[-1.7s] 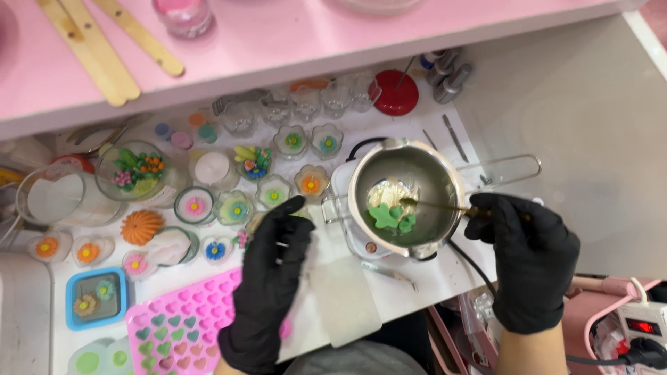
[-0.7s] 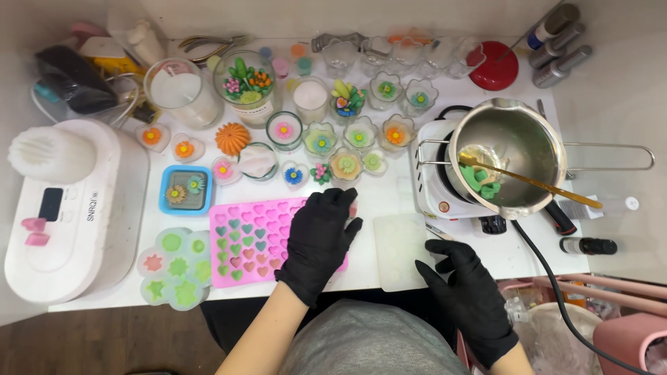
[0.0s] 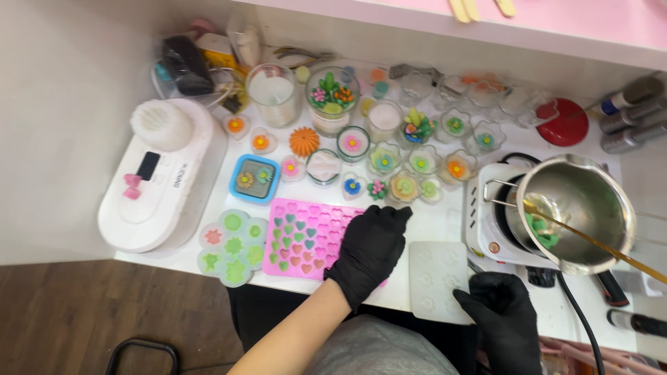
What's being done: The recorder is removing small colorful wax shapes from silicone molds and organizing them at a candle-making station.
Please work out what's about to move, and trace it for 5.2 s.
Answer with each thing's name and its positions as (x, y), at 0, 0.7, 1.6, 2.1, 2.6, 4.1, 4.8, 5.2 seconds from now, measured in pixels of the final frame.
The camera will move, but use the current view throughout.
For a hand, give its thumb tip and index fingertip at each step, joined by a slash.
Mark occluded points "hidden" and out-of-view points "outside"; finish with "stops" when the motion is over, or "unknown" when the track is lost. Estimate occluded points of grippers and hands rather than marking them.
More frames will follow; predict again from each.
pink silicone heart mold: (316, 241) (316, 241) (316, 241) (316, 241) (316, 241) (316, 241) (336, 239) (338, 240)
clear flower-shaped glass dish: hidden hidden hidden hidden (438, 243) (420, 223) stops
small bunch of pink wax pieces: hidden hidden (399, 264) hidden hidden (419, 227) stops
left hand: (399, 238)/(408, 211) (376, 229)/(375, 200) (405, 222)/(407, 200) (410, 87)/(416, 81) (418, 256)/(426, 248) (312, 300)/(326, 288) (316, 274)/(319, 260) (316, 271)/(323, 265)
right hand: (463, 301)/(479, 283) (453, 275)/(458, 261) (414, 260)/(399, 251) unknown

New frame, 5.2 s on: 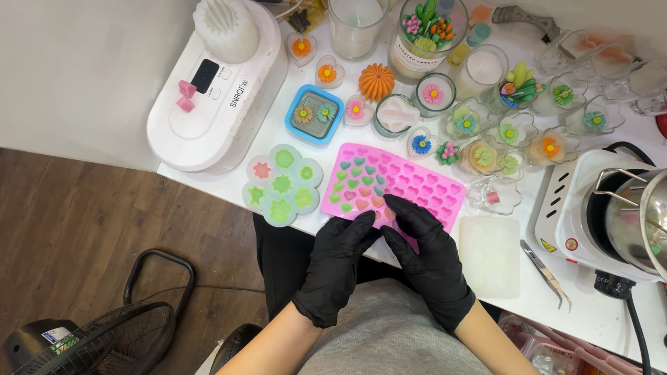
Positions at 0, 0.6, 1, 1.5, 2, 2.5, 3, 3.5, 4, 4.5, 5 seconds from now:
pink silicone heart mold: (394, 192) (403, 185) (404, 189) (405, 181) (393, 183) (388, 183) (393, 183) (400, 184) (397, 191) stops
pink wax heart: (391, 214) (406, 211) (503, 195) hidden hidden hidden hidden hidden hidden hidden hidden
pink wax heart: hidden (376, 210) (376, 210) (376, 210) (376, 210) (379, 208) (380, 202) (402, 193) hidden hidden hidden
left hand: (365, 219)/(371, 215) (369, 218)/(371, 202) (364, 213)/(363, 192) (362, 211)/(365, 206) (358, 216)/(355, 214) (358, 214)/(357, 217) (361, 215)/(363, 216) (357, 213)/(357, 207) (357, 216)/(353, 217) (358, 218)/(356, 222) (357, 215)/(353, 218)
right hand: (386, 236)/(393, 200) (401, 220)/(399, 197) (486, 209)/(512, 178) (398, 232)/(398, 201) (388, 230)/(388, 206) (368, 226)/(375, 191) (374, 214)/(379, 191) (400, 199)/(402, 185) (443, 214)/(454, 189) (379, 224)/(389, 203) (438, 212)/(443, 200)

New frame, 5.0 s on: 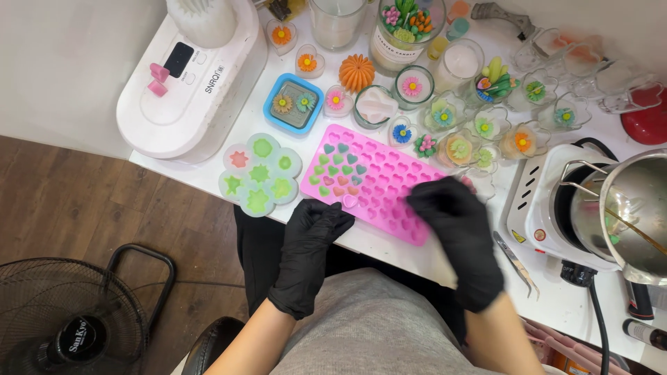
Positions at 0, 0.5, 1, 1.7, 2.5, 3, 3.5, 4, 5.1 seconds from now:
pink wax heart: (339, 192) (339, 192) (341, 196) (345, 201) (360, 195) (478, 189) hidden hidden hidden
left hand: (336, 210)/(332, 212) (331, 202)/(338, 214) (332, 214)/(337, 220) (333, 219)/(334, 221) (345, 216)/(346, 199) (326, 219)/(324, 218) (333, 219)/(332, 210) (338, 215)/(330, 223) (336, 209)/(337, 187)
right hand: (416, 207)/(420, 195) (443, 203)/(451, 194) (373, 235)/(348, 212) (340, 219)/(342, 187) (356, 204)/(353, 184) (468, 195)/(488, 174) (359, 224)/(343, 201) (360, 217)/(356, 193) (350, 221)/(351, 183)

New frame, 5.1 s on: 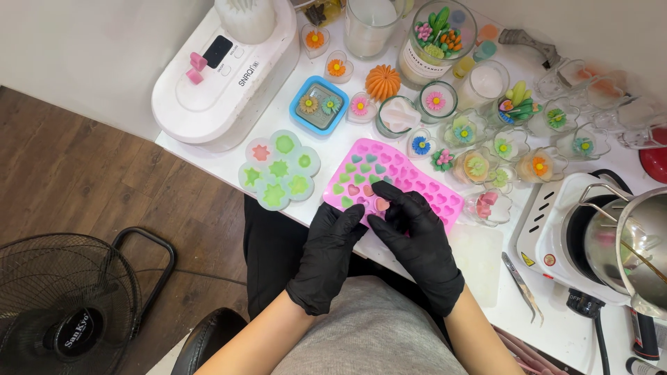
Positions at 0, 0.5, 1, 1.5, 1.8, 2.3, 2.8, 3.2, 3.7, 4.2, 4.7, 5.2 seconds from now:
pink silicone heart mold: (393, 187) (392, 189) (396, 201) (396, 190) (397, 187) (394, 192) (393, 197) (392, 198) (398, 197) (394, 190) stops
left hand: (359, 211)/(360, 190) (358, 211)/(356, 188) (353, 213)/(349, 202) (356, 210)/(353, 183) (354, 208)/(353, 183) (354, 207)/(356, 185) (355, 205)/(355, 186) (353, 206)/(355, 191) (357, 211)/(351, 211) (351, 209)/(355, 194) (349, 207)/(354, 195) (347, 208)/(352, 203)
right hand: (370, 224)/(376, 187) (381, 208)/(377, 187) (472, 224)/(503, 191) (392, 217)/(394, 192) (390, 213)/(394, 186) (400, 208)/(401, 189) (504, 218)/(508, 200) (492, 215)/(503, 209) (444, 222)/(447, 203) (383, 222)/(370, 199) (374, 220)/(370, 197) (373, 220)/(369, 196)

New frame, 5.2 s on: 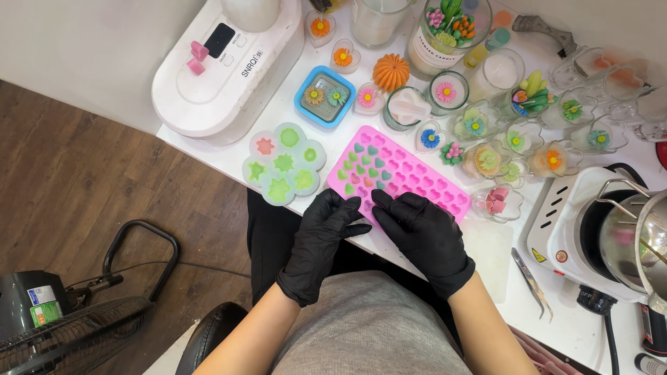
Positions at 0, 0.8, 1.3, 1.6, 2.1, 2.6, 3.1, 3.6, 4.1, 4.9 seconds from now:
pink silicone heart mold: (399, 185) (398, 183) (398, 193) (399, 193) (399, 189) (412, 179) (413, 183) (409, 193) (402, 192) (413, 184)
pink wax heart: (355, 178) (355, 178) (355, 178) (355, 178) (355, 178) (375, 182) (384, 182) (454, 183) hidden hidden
pink wax heart: (369, 181) (369, 181) (369, 181) (369, 181) (369, 181) (369, 181) (369, 181) (369, 181) (369, 181) (402, 186)
left hand: (352, 204)/(357, 198) (353, 202)/(352, 209) (352, 205)/(351, 213) (344, 196)/(348, 211) (355, 198)/(354, 197) (354, 202)/(358, 196) (358, 204)/(358, 197) (354, 203)/(352, 202) (344, 206)/(343, 208) (353, 212)/(358, 192)
right hand: (379, 216)/(374, 191) (387, 216)/(376, 189) (506, 213)/(512, 199) (505, 209)/(516, 210) (413, 206)/(417, 187) (368, 202)/(374, 169) (380, 195)/(377, 170) (445, 193)/(449, 174) (418, 213)/(427, 184) (388, 199)/(394, 167)

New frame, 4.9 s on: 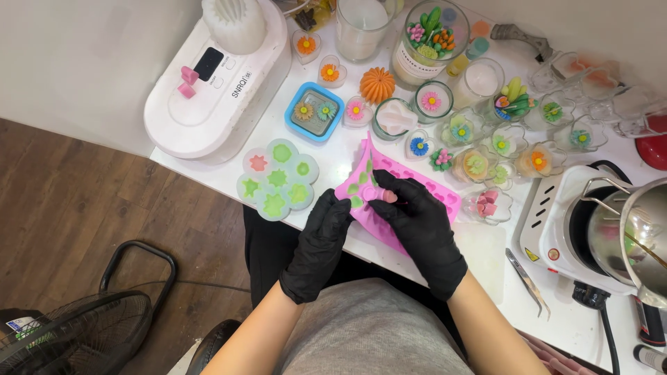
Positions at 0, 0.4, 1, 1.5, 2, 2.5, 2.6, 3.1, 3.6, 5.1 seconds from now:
pink silicone heart mold: (398, 193) (387, 202) (386, 204) (394, 204) (389, 201) (389, 201) (389, 202) (388, 198) (388, 200) (392, 210)
translucent flower-shaped succulent mold: (277, 179) (277, 179) (277, 179) (277, 179) (277, 179) (277, 179) (277, 179) (277, 179) (277, 179) (297, 185)
pink wax heart: (388, 195) (452, 197) hidden hidden hidden hidden hidden hidden hidden hidden
left hand: (343, 223)/(346, 203) (338, 199)/(339, 195) (345, 200)/(343, 180) (339, 201)/(334, 188) (335, 190)/(332, 178) (335, 188)/(333, 177) (335, 187)/(333, 177) (334, 187)/(335, 177) (335, 188)/(336, 176) (266, 177)/(257, 179)
right hand: (375, 209)/(378, 178) (436, 200)/(442, 175) (401, 231)/(404, 201) (367, 236)/(364, 207) (354, 239)/(348, 208) (356, 234)/(351, 207) (362, 235)/(353, 208) (359, 215)/(363, 194) (362, 213)/(364, 198) (509, 222)/(514, 215)

